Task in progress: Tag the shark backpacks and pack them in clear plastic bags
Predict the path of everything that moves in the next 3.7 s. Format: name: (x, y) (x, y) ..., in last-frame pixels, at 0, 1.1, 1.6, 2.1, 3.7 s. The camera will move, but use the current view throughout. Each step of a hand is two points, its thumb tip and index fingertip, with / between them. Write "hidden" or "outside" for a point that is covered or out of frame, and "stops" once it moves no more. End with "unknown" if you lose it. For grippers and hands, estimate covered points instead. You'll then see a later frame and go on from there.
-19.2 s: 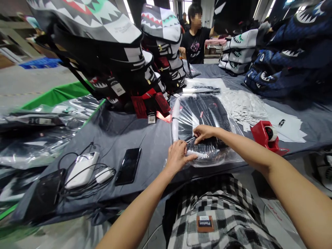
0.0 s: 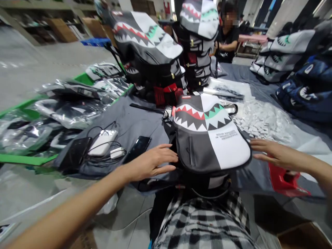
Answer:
gray and white shark backpack: (210, 138) (212, 139) (213, 145) (207, 142) (208, 136)
left hand: (174, 163)/(179, 159) (180, 135)/(180, 138) (178, 136)/(180, 140) unknown
right hand: (251, 151)/(246, 148) (193, 156)/(194, 157) (175, 132)/(172, 130) (171, 125)/(173, 126) (233, 167)/(232, 161)

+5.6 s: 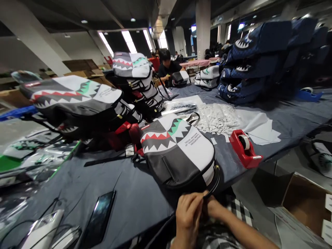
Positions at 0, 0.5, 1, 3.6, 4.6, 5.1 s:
gray and white shark backpack: (179, 154) (183, 152) (166, 163) (157, 156) stops
translucent white paper sheet: hidden hidden hidden (252, 209) outside (156, 236)
left hand: (195, 203)/(199, 196) (164, 175)/(161, 168) unknown
right hand: (193, 202)/(197, 206) (212, 172)/(219, 175) (146, 238)/(150, 241) (254, 195)/(244, 193) outside/(165, 236) (168, 223)/(170, 217)

